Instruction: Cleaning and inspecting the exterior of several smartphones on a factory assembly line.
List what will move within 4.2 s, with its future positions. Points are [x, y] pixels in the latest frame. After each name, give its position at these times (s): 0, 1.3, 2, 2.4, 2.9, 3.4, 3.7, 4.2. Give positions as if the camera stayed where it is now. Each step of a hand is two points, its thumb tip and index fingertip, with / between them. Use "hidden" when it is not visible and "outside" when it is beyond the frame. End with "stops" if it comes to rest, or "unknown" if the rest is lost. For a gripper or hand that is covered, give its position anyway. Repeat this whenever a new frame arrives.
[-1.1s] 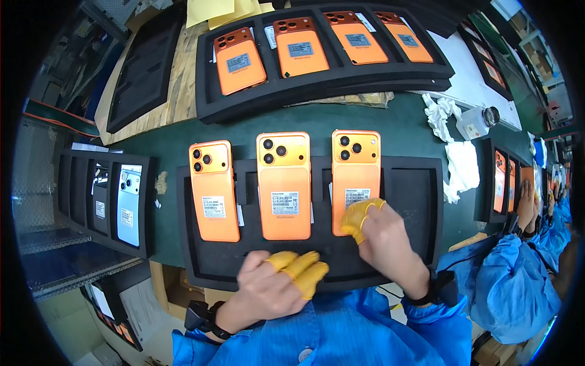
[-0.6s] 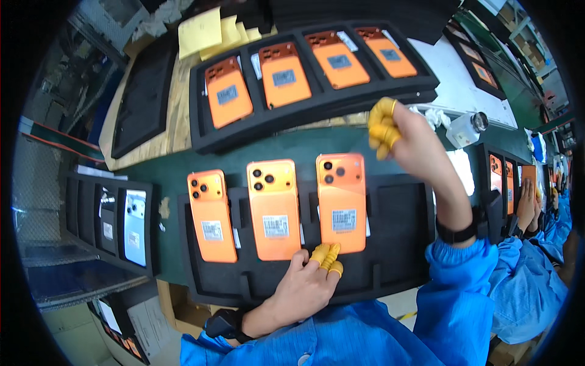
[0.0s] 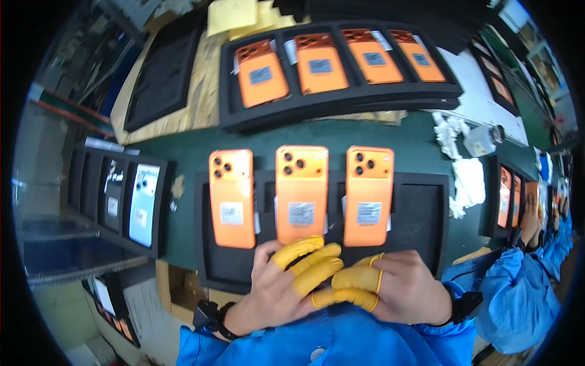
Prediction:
clear protective film: hidden [312, 284] [284, 298] [263, 307] [250, 295] [263, 281] [263, 280] [232, 301]
clear protective film: [302, 207] [309, 145] [258, 321] [249, 307] [239, 294] [256, 280] [258, 280] [221, 302]
clear protective film: [232, 210] [232, 210] [232, 210] [232, 210] [234, 205] [236, 202] [273, 121] [233, 244]
left hand: [333, 286]/[331, 268] [298, 279]/[293, 273] [261, 307]/[258, 300] [251, 313]/[240, 303] [239, 303]/[232, 296] [251, 281]/[242, 276] [250, 278]/[240, 277] [236, 299]/[205, 276]
right hand: [354, 291]/[349, 273] [329, 127]/[324, 120] [271, 321]/[248, 299] [234, 252]/[230, 240] [237, 251]/[233, 244] [252, 193]/[243, 190] [269, 65]/[261, 63] [234, 219]/[242, 203]

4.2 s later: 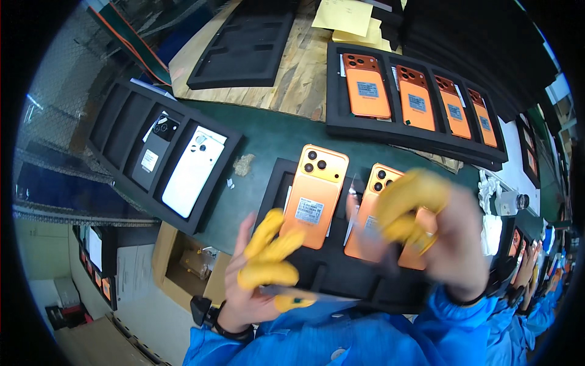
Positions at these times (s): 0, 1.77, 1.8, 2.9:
left hand: [318, 294]/[292, 267] [203, 262]/[203, 262] [204, 261]/[203, 261] [172, 244]/[167, 237]
right hand: [394, 218]/[396, 206] [296, 302]/[281, 289] [304, 297]/[291, 285] [437, 269]/[442, 256]

